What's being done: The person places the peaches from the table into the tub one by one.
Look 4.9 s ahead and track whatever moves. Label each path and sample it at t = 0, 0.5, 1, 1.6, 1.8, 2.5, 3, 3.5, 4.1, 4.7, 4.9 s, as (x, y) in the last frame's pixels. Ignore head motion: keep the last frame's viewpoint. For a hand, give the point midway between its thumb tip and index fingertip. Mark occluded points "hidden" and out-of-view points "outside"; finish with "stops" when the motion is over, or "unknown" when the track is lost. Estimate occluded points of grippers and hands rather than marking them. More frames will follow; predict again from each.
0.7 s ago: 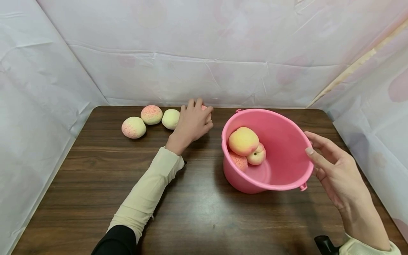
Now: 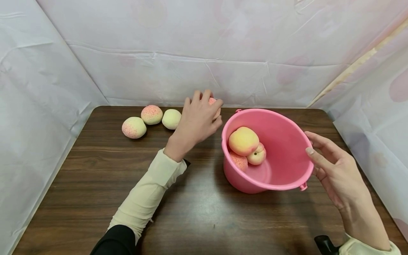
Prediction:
pink-speckled pale yellow peach: (211, 108) (221, 105) (236, 113) (254, 130) (259, 139) (263, 161) (264, 169) (263, 173) (263, 174) (262, 175) (259, 174)
left hand: (218, 111) (229, 107) (245, 114) (263, 135) (268, 145) (272, 170) (271, 176) (265, 174) (268, 182) (268, 179) (273, 175)

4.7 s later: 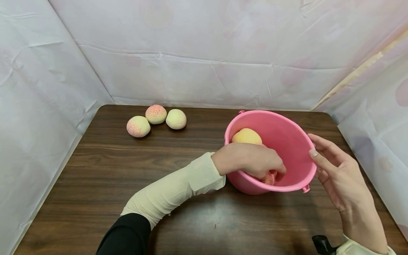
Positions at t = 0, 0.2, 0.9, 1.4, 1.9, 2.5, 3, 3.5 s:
left hand: (269, 180) (275, 177) (271, 142) (257, 124) (241, 113) (220, 111) (205, 110) (188, 110)

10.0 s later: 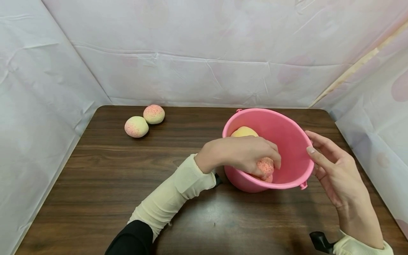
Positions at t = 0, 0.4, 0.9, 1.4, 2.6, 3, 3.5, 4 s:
pink-speckled pale yellow peach: (262, 165) (260, 167) (256, 168) (250, 167) stops
left hand: (271, 175) (267, 176) (268, 173) (272, 164) (247, 117) (235, 108) (208, 99) unknown

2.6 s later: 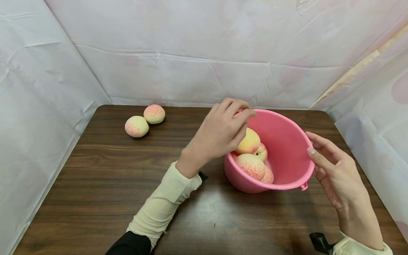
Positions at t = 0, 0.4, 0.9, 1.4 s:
left hand: (249, 118) (236, 109) (209, 99) unknown

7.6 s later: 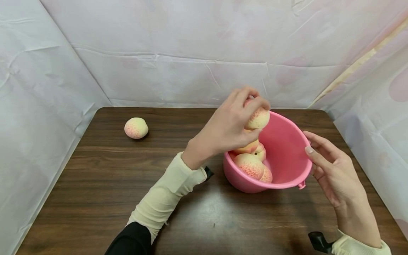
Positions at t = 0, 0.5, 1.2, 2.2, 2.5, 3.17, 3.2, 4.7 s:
pink-speckled pale yellow peach: (256, 117) (273, 132) (277, 152) (276, 156) stops
left hand: (262, 118) (278, 136) (283, 154) (279, 159) (280, 158) (276, 151) (275, 149) (218, 115)

